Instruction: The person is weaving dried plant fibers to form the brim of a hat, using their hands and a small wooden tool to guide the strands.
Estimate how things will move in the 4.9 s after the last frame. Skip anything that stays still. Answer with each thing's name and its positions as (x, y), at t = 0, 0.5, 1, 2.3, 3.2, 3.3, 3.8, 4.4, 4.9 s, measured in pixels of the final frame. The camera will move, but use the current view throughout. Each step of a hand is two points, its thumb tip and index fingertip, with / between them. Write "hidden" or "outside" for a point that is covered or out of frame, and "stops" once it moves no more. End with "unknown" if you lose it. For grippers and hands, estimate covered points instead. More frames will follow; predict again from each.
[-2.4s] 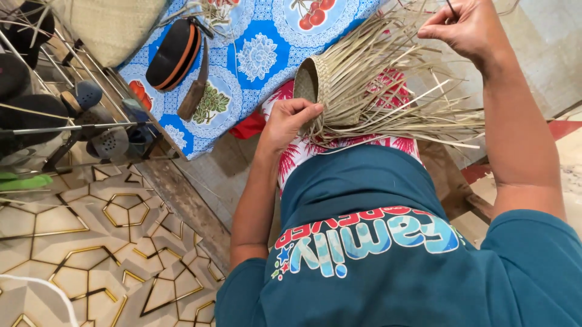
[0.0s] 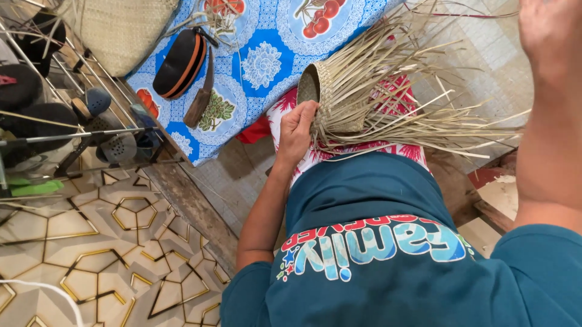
wooden-handled metal weaving tool: hidden (409, 127) (399, 143) (410, 97) (397, 91) (391, 91) (379, 93) (380, 89) (377, 95)
left hand: (311, 104)/(324, 115) (317, 126)/(320, 113) (315, 121)/(319, 112) (312, 118)/(322, 118) (311, 116)/(319, 118) (311, 117)/(319, 120) (313, 115)/(312, 101) (324, 123)/(324, 119) (199, 118)/(203, 114)

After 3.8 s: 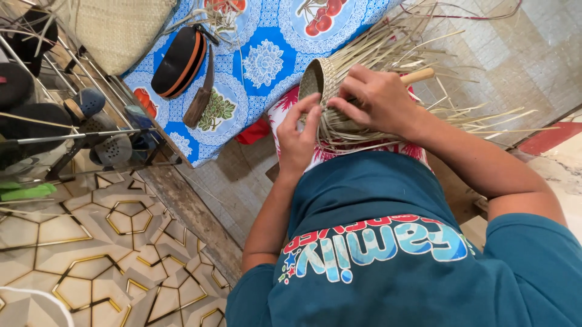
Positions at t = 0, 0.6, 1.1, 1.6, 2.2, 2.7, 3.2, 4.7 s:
partly woven straw hat with loose strands: (346, 94) (348, 94) (346, 93) (344, 92) (340, 92) (357, 84) (349, 89) (357, 87)
wooden-handled metal weaving tool: (387, 86) (386, 83) (383, 89) (382, 90) (381, 90) (380, 87) (363, 91) (379, 97)
left hand: (318, 110)/(318, 95) (329, 118)/(330, 113) (200, 113)/(205, 108) (187, 92)/(192, 84) (302, 127)/(297, 113) (289, 118)/(289, 109) (303, 120)/(305, 113) (323, 123)/(325, 118)
right hand: (333, 100)/(348, 99) (338, 97)/(350, 95) (338, 101)/(348, 98) (337, 105)/(346, 103) (341, 103)/(349, 100) (336, 143)/(327, 138) (330, 191)/(319, 188) (341, 163)/(325, 159)

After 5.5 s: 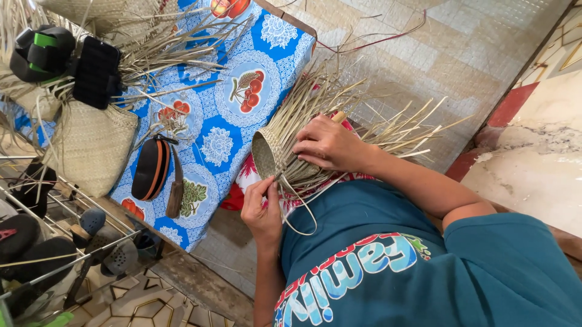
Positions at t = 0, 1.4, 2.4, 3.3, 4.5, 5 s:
right hand: (298, 154)/(297, 149) (301, 164)/(298, 163) stops

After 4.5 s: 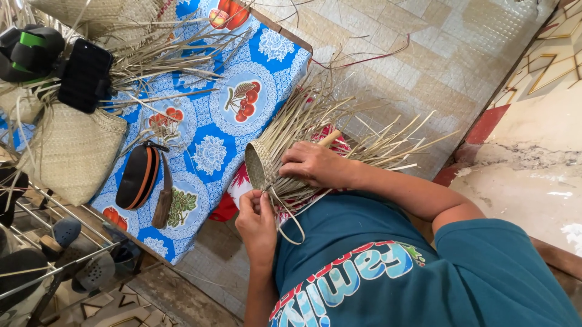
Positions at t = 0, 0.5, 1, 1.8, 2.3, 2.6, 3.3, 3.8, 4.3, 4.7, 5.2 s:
wooden-handled metal weaving tool: (306, 157) (307, 155) (310, 155) (313, 150) (313, 138) (340, 120) (323, 147) (370, 93) (380, 88) (390, 84) (333, 155)
left hand: (265, 196)/(264, 194) (267, 194)/(266, 192) (273, 189)/(271, 181) (276, 183)/(272, 178) (272, 181)/(271, 175) (268, 184)/(269, 177) (254, 179)/(269, 176) (263, 182)/(267, 182) (273, 182)/(274, 182) (268, 180)/(269, 184) (268, 179)/(271, 177)
right hand: (286, 173)/(285, 173) (292, 168)/(285, 174) (302, 167)/(282, 173) (300, 162)/(279, 174) (301, 151)/(287, 161) (327, 142)/(312, 135) (301, 159)/(302, 156) (342, 94)/(348, 91) (351, 90)/(359, 86) (355, 81)/(365, 78) (306, 167)/(290, 174)

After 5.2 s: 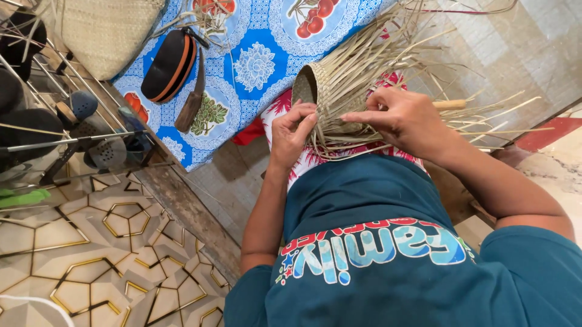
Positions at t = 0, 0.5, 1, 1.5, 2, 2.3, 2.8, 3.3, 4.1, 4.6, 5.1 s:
partly woven straw hat with loose strands: (338, 97) (339, 97) (340, 98) (337, 99) (339, 97) (342, 92) (349, 89) (351, 90) (337, 96) (334, 102) (336, 101)
wooden-handled metal weaving tool: (409, 111) (401, 101) (398, 96) (385, 93) (375, 94) (372, 83) (364, 84) (373, 92) (362, 91) (364, 112) (363, 110)
left hand: (317, 116)/(321, 116) (315, 117)/(320, 120) (313, 117)/(319, 121) (315, 116)/(321, 122) (314, 111)/(322, 111) (312, 123)/(309, 93) (317, 120)/(312, 96) (333, 129)/(338, 119) (284, 127)/(281, 124) (279, 114)/(257, 91) (293, 134)/(298, 127)
right hand: (369, 115)/(349, 118) (362, 109)/(344, 114) (354, 103)/(343, 110) (347, 107)/(340, 116) (328, 111)/(335, 108) (332, 97)/(340, 92) (329, 132)/(336, 128) (341, 143)/(351, 148) (340, 111)/(337, 100) (341, 118)/(340, 115) (344, 117)/(339, 116)

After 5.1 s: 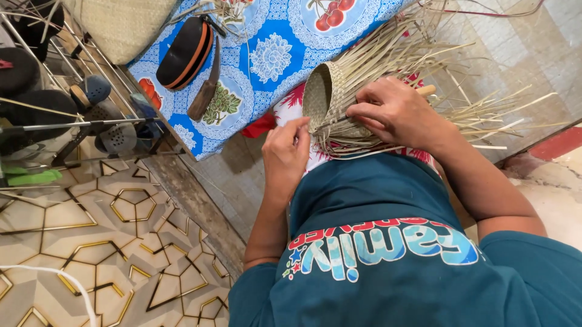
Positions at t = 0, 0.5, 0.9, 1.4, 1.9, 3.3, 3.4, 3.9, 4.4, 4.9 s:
wooden-handled metal weaving tool: (377, 107) (378, 106) (378, 106) (384, 101) (388, 103) (413, 82) (419, 84) (403, 108) (380, 105) (406, 96)
left hand: (304, 127)/(310, 121) (315, 129)/(317, 124) (318, 129)/(320, 123) (321, 125)/(328, 118) (326, 121)/(318, 103) (332, 122)/(333, 125) (330, 119)/(332, 122) (320, 103)/(335, 113) (344, 130)/(336, 116) (345, 125)/(335, 115)
right hand: (357, 114)/(352, 112) (360, 111)/(354, 111) (361, 112)/(356, 112) (357, 109)/(355, 107) (360, 108)/(356, 109) (404, 107)/(369, 105) (404, 104)/(372, 101) (361, 123)/(372, 106) (353, 114)/(362, 112) (373, 101)/(380, 102)

